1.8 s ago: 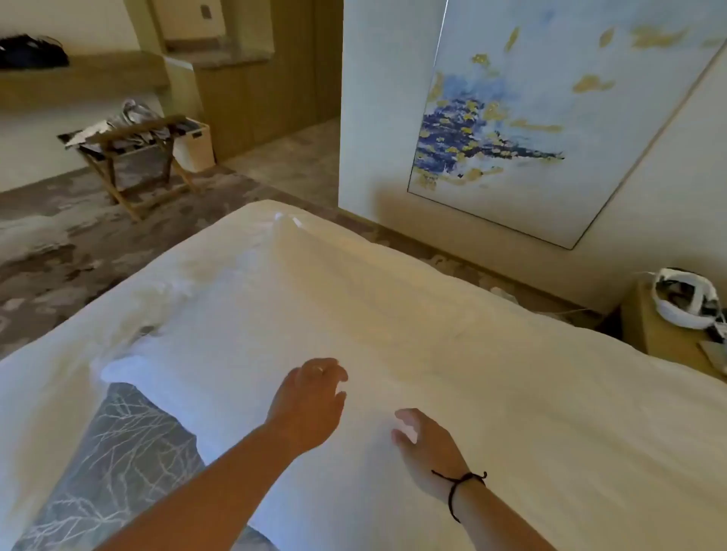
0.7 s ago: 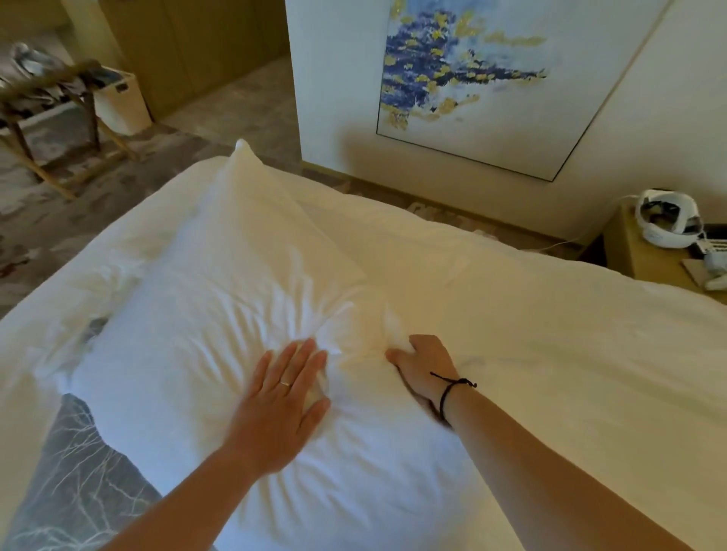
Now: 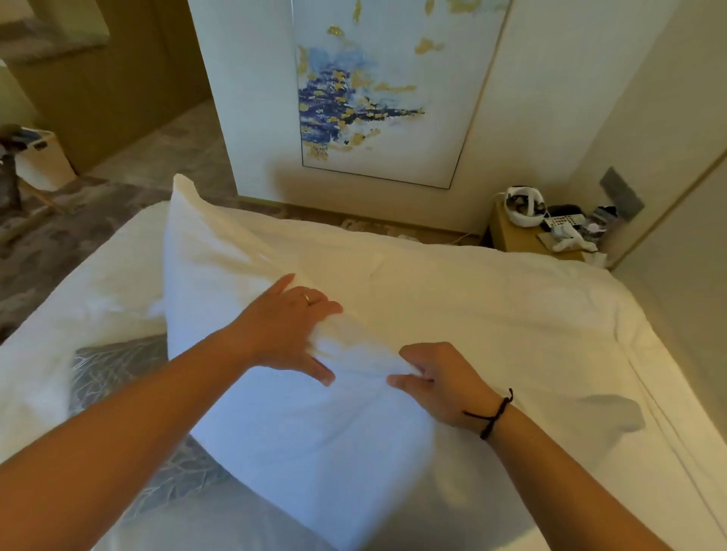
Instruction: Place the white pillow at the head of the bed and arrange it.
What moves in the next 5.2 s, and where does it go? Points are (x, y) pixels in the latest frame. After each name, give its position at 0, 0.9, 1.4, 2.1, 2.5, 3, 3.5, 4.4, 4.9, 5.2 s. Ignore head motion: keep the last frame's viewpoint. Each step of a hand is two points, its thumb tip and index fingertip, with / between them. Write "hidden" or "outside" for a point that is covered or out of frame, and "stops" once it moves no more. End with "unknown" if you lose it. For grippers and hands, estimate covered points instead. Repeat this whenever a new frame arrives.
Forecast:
large white pillow: (329, 409) (416, 475) (510, 453) outside outside outside stops
smaller white pillow: (301, 250) (301, 250) (301, 250) (301, 250) (301, 250) (301, 250) (301, 250) (265, 302) (272, 306) (289, 313)
left hand: (333, 378)/(338, 308) (406, 416)/(402, 409) (533, 360)/(529, 358) outside outside (636, 416)/(643, 428) (357, 419)/(366, 425) (269, 384)/(252, 368) (271, 379)/(248, 360) (305, 379)/(297, 339)
right hand: (389, 374)/(428, 373) (493, 484)/(499, 493) (659, 455)/(656, 481) outside outside (670, 437)/(659, 434) (438, 413)/(431, 402) (339, 340)/(328, 311) (331, 342)/(326, 342) (338, 387)/(339, 386)

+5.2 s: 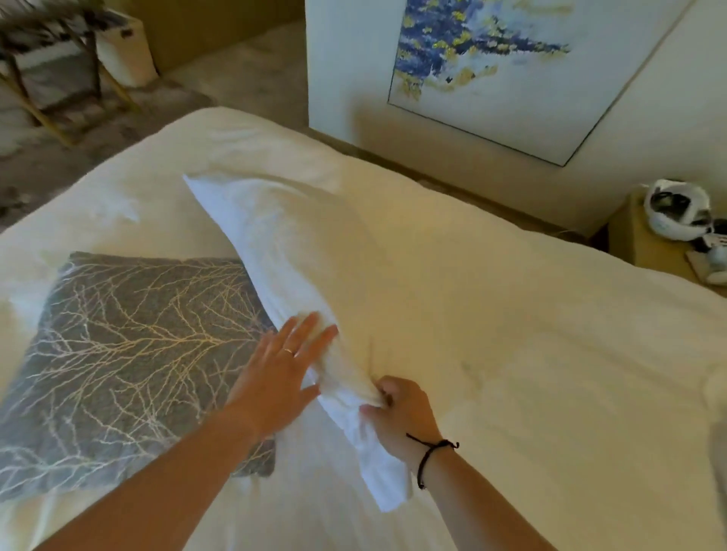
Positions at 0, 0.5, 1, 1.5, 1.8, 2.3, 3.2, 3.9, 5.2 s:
smaller white pillow: (312, 295) (475, 478) (482, 495) (488, 496) (511, 484) outside outside outside outside
left hand: (324, 383)/(327, 323) outside/(648, 543) (545, 476)/(547, 450) (596, 488)/(585, 489) outside outside outside outside outside
right hand: (371, 415)/(373, 418) outside outside outside outside unknown

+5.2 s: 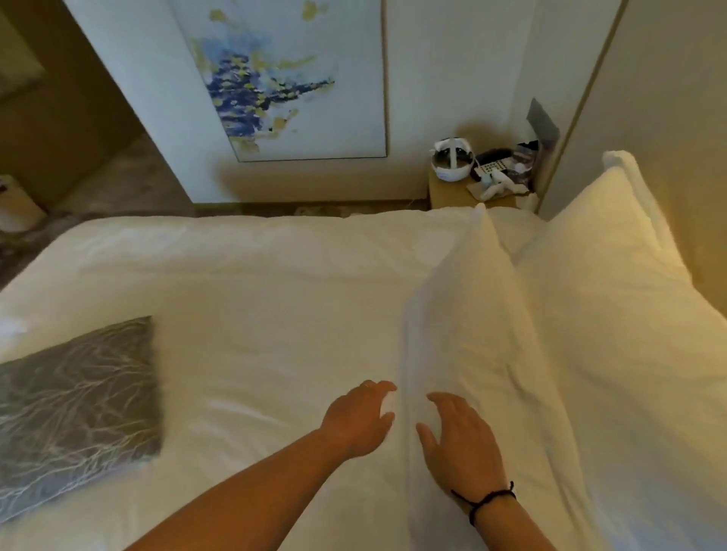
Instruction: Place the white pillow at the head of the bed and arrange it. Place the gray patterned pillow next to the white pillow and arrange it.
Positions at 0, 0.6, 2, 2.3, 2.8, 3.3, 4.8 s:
large white pillow: (636, 352) (636, 352) (636, 352) (636, 352) (636, 352) (636, 352) (654, 382)
smaller white pillow: (488, 381) (488, 381) (488, 381) (488, 381) (488, 381) (480, 395) (713, 301)
gray branch-patterned pillow: (74, 415) (74, 415) (244, 343) (401, 330) (409, 336) (397, 325) (399, 338)
left hand: (393, 410)/(393, 383) (95, 471)/(100, 461) (220, 419)/(183, 352) (367, 440)/(345, 345) (457, 401)/(425, 345) (521, 428)/(512, 391) (692, 360)/outside
right hand: (418, 422)/(428, 392) (159, 452)/(164, 434) (205, 351)/(184, 358) (395, 353)/(385, 368) (464, 398)/(485, 419) (561, 525)/outside outside

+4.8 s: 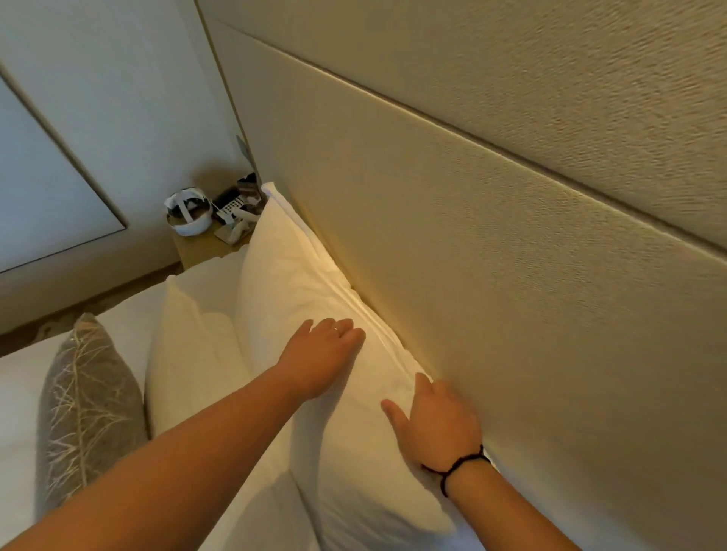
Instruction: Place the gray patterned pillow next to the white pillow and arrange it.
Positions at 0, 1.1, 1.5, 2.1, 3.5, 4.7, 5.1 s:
large white pillow: (346, 381) (328, 362) (347, 405) (346, 407) (302, 313) (291, 288) (305, 315)
left hand: (340, 361)/(354, 336) (307, 271)/(305, 267) (385, 359)/(397, 356) (389, 332)/(385, 330) (289, 210)/(287, 210) (282, 192)/(269, 175) (299, 261)/(319, 255)
right hand: (385, 396)/(416, 378) (381, 348)/(388, 359) (415, 416)/(420, 399) (561, 534)/(542, 521) (365, 294)/(346, 290) (340, 290)/(331, 292) (329, 330)/(358, 310)

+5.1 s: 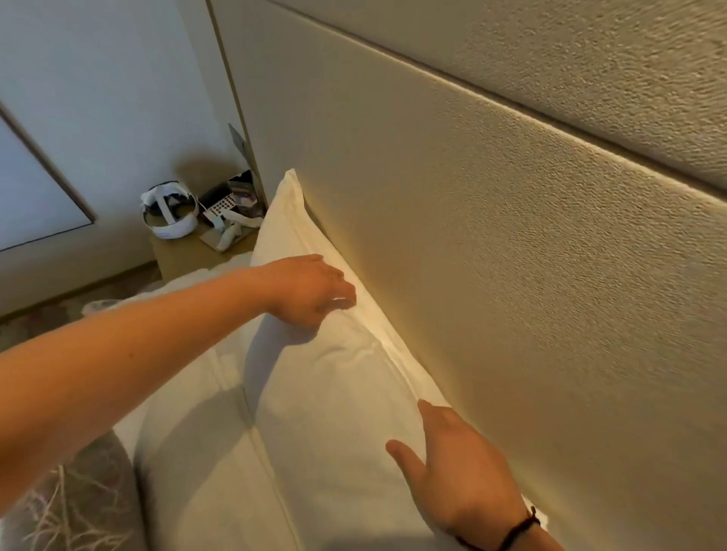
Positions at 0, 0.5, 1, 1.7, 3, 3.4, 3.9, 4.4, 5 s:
large white pillow: (341, 392) (378, 462) (387, 505) stops
smaller white pillow: (199, 454) (199, 454) (258, 532) (243, 529) (296, 546) (294, 517) (265, 526) (248, 469) (266, 455)
left hand: (328, 311)/(351, 300) (338, 281)/(333, 280) (207, 467)/(241, 446) (170, 436)/(165, 442) (245, 481)/(250, 478) (247, 459)/(247, 459) (241, 452)/(242, 445) (207, 319)/(204, 319) (203, 382)/(201, 357)
right hand: (387, 435)/(415, 392) (523, 509)/(527, 536) outside outside outside outside (241, 503)/(235, 494) (266, 472)/(254, 453) outside/(246, 482)

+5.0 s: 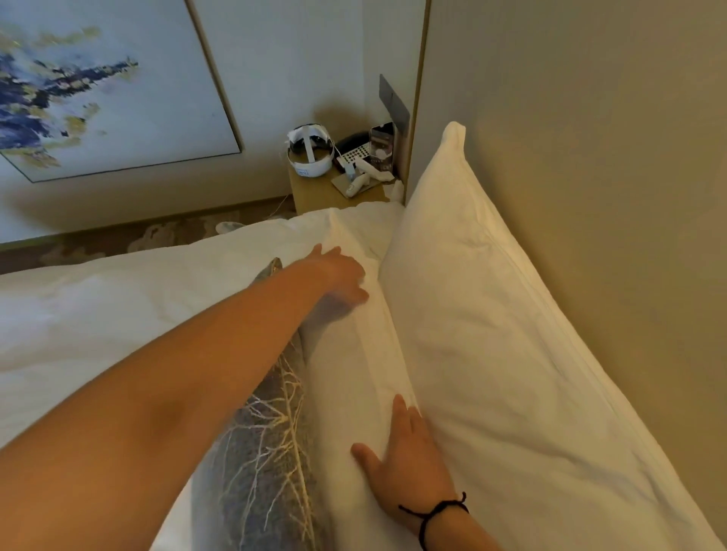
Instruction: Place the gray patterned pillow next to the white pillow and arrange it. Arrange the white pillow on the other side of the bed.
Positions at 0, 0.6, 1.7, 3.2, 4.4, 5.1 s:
large white pillow: (517, 364) (517, 364) (517, 364) (536, 382) hidden hidden
smaller white pillow: (358, 386) (411, 366) (411, 366) (411, 366) hidden hidden
gray branch-patterned pillow: (261, 437) (282, 443) (318, 396) (307, 391) hidden hidden
left hand: (368, 292)/(361, 274) (201, 450)/(199, 434) (309, 472)/(270, 416) outside/(317, 485) unknown
right hand: (355, 436)/(401, 386) (269, 512)/(301, 512) outside/(442, 544) outside unknown

